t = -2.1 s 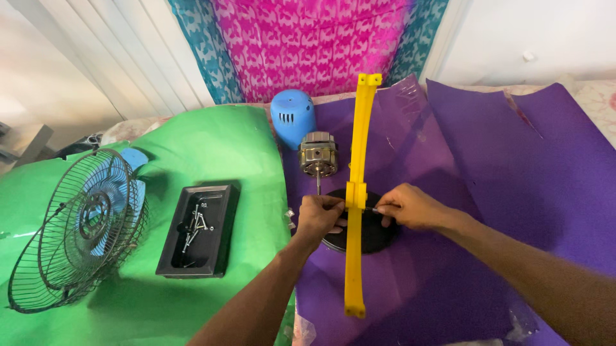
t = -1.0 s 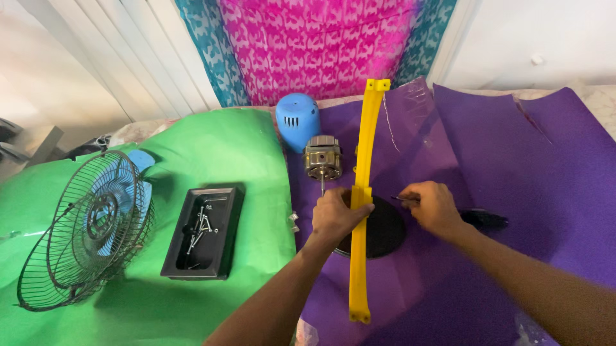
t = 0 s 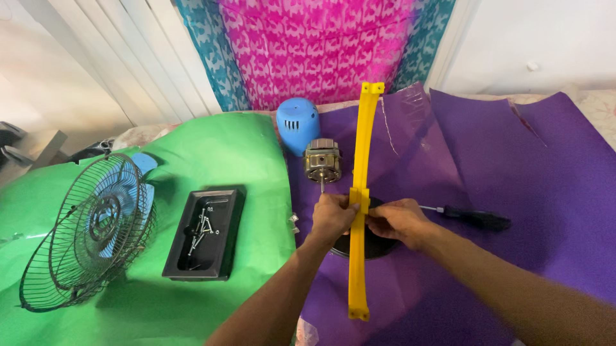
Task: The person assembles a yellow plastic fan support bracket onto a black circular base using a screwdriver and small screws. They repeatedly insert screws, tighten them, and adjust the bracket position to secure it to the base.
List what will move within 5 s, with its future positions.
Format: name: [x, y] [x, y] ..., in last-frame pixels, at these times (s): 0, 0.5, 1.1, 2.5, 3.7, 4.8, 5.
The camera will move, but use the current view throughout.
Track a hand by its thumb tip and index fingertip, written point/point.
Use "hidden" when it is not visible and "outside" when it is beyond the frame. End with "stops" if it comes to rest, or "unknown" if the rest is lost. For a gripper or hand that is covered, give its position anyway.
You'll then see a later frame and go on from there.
left hand: [357, 206]/[355, 203] [357, 205]/[354, 204] [357, 208]/[355, 201] [353, 212]/[346, 215] [351, 214]/[344, 215] [350, 209]/[339, 221] [353, 211]/[346, 213]
right hand: [373, 210]/[370, 216] [368, 214]/[367, 213] [369, 212]/[369, 217] [369, 220]/[368, 215] [367, 229]/[363, 223] [370, 217]/[368, 215] [373, 220]/[371, 216]

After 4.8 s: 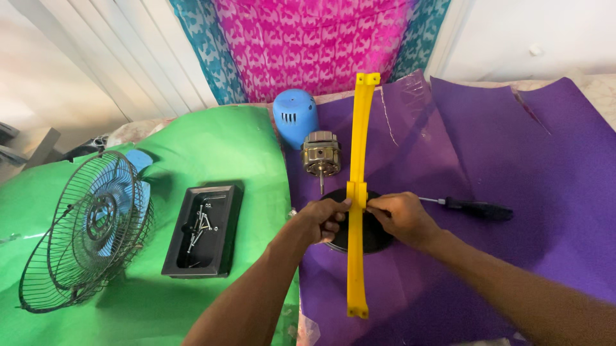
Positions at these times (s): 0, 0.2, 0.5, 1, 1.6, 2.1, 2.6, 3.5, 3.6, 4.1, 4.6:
left hand: [349, 202]/[338, 214] [351, 204]/[344, 207] [342, 213]/[343, 211] [348, 206]/[347, 213] [349, 209]/[344, 207] [350, 207]/[346, 208] [350, 206]/[344, 208] [347, 205]/[344, 213] [351, 204]/[343, 203] [345, 203]/[342, 207] [343, 206]/[340, 208]

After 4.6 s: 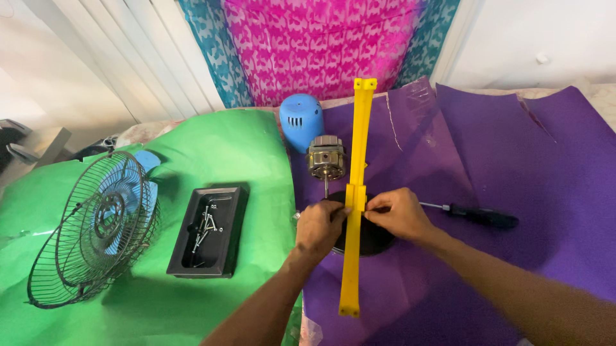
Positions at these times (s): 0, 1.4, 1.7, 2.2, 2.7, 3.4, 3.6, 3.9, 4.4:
yellow plastic fan bracket: [355, 198] [356, 199] [353, 198] [352, 197] [354, 197] [351, 197] [352, 199] [354, 196] [378, 211]
black circular base: [362, 223] [362, 223] [362, 223] [362, 223] [362, 223] [362, 223] [356, 225] [356, 222] [368, 235]
left hand: [348, 209]/[344, 210] [348, 213]/[345, 212] [345, 205]/[342, 209] [345, 205]/[341, 208] [347, 204]/[344, 208] [347, 202]/[340, 210] [348, 204]/[341, 211] [347, 201]/[338, 203] [362, 211]/[357, 212]
right hand: [369, 213]/[369, 208] [367, 208]/[363, 212] [367, 211]/[364, 212] [366, 207]/[363, 210] [365, 209]/[364, 212] [364, 206]/[357, 214] [358, 216]/[359, 219] [361, 223]/[362, 211] [382, 231]/[378, 198]

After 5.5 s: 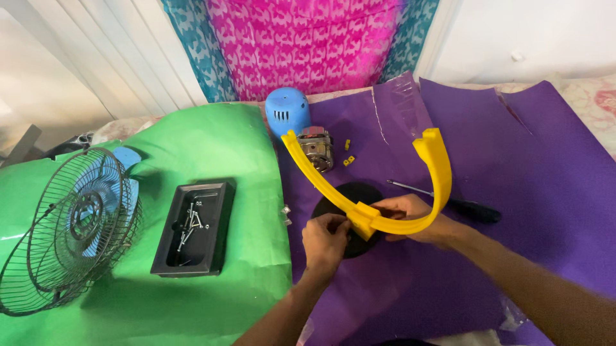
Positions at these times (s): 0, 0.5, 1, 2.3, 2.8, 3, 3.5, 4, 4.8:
black circular base: [350, 219] [345, 220] [347, 218] [361, 211] stops
left hand: [346, 224]/[345, 221] [344, 221]/[337, 221] [348, 221]/[344, 224] [356, 206]/[353, 210] [355, 207]/[359, 220] [355, 212]/[352, 212] [352, 207]/[351, 209] [353, 204]/[354, 212] [355, 212]/[350, 208]
right hand: [381, 225]/[369, 210] [357, 209]/[359, 215] [356, 208]/[359, 212] [375, 207]/[377, 215] stops

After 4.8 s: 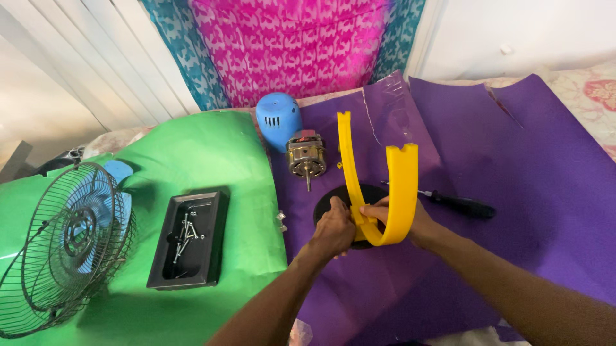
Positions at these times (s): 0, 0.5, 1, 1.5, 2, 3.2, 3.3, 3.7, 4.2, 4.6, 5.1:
yellow plastic fan bracket: [364, 221] [365, 222] [366, 220] [367, 223] [385, 175] [356, 188] [358, 191] stops
black circular base: [353, 216] [355, 217] [356, 216] [356, 218] [387, 185] [361, 213] [364, 217] stops
black-handled screwdriver: [439, 197] [439, 197] [439, 197] [452, 210] [457, 201] [429, 222] [434, 220] [436, 214] stops
left hand: [348, 216]/[343, 213] [349, 213]/[354, 222] [347, 202]/[348, 215] [360, 223]/[380, 207] [401, 190]/[390, 163] [352, 202]/[345, 196] [348, 204]/[345, 195] [354, 205]/[350, 197] [355, 204]/[350, 205] stops
right hand: [364, 210]/[368, 215] [364, 211]/[368, 218] [380, 197]/[385, 198] [410, 201]/[413, 201] [426, 182]/[423, 172] [395, 208]/[381, 197] [394, 211]/[381, 204] [388, 209]/[381, 205] [385, 209]/[381, 208] [383, 211]/[380, 208] [379, 204]/[382, 212]

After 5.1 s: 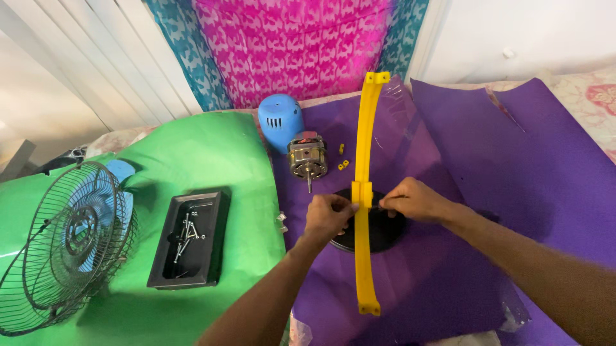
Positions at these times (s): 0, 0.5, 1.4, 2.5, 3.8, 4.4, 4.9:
black-handled screwdriver: [433, 212] [436, 214] [434, 212] [416, 207] [423, 240] stops
right hand: [380, 204]/[383, 213] [377, 213]/[376, 209] [374, 214]/[376, 207] [385, 194]/[385, 190] [376, 203]/[370, 209] [373, 210]/[370, 205] [374, 206]/[368, 211]

